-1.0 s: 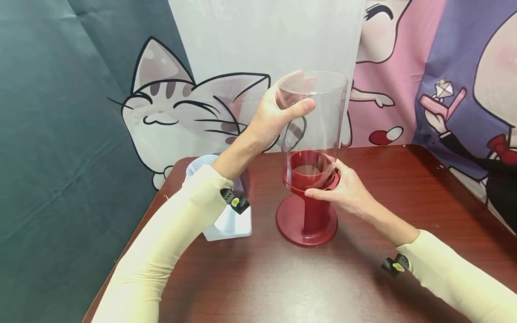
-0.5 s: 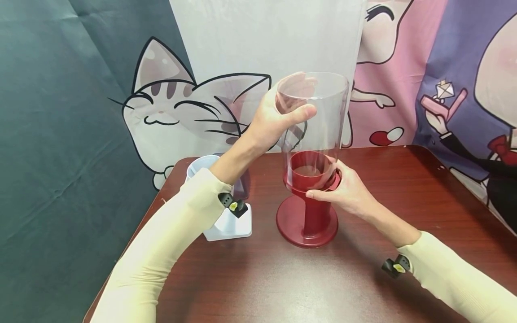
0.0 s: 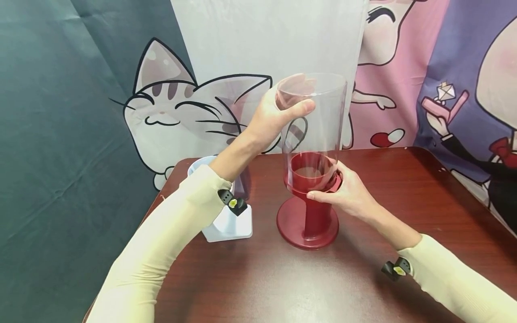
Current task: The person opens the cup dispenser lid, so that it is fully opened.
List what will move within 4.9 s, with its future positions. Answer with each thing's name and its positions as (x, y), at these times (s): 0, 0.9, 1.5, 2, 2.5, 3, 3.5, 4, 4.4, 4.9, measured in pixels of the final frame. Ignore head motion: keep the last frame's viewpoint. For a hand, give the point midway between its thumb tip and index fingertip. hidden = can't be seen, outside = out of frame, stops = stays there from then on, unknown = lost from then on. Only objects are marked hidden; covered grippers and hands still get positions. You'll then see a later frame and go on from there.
clear plastic dispenser tube: (312, 133) (315, 133) (313, 132) (316, 132) (313, 130) (311, 130) (313, 128) (308, 121) (302, 106) (294, 96)
left hand: (309, 90) (313, 91) (312, 88) (312, 88) (310, 87) (305, 85) (309, 82) (297, 72) (288, 57) (284, 51)

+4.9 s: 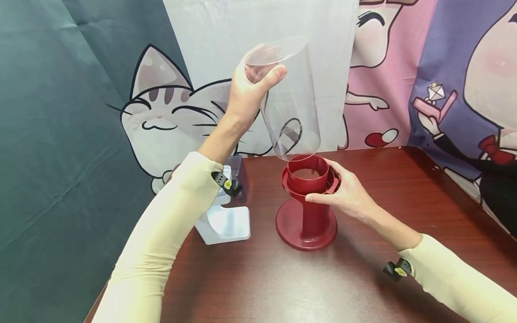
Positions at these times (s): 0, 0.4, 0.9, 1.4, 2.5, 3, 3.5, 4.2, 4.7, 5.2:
clear plastic dispenser tube: (287, 100) (288, 103) (288, 125) (293, 133) (296, 149) (298, 155) stops
red dispenser stand: (309, 202) (310, 202) (311, 203) (311, 202) (313, 201) (313, 199) (313, 197) (317, 191) stops
left hand: (276, 56) (274, 61) (280, 89) (288, 96) (292, 122) (296, 131) (295, 130) (297, 130) (293, 134) (284, 144)
right hand: (311, 177) (313, 178) (314, 179) (314, 179) (316, 176) (317, 175) (317, 174) (323, 168) (325, 167) (327, 165)

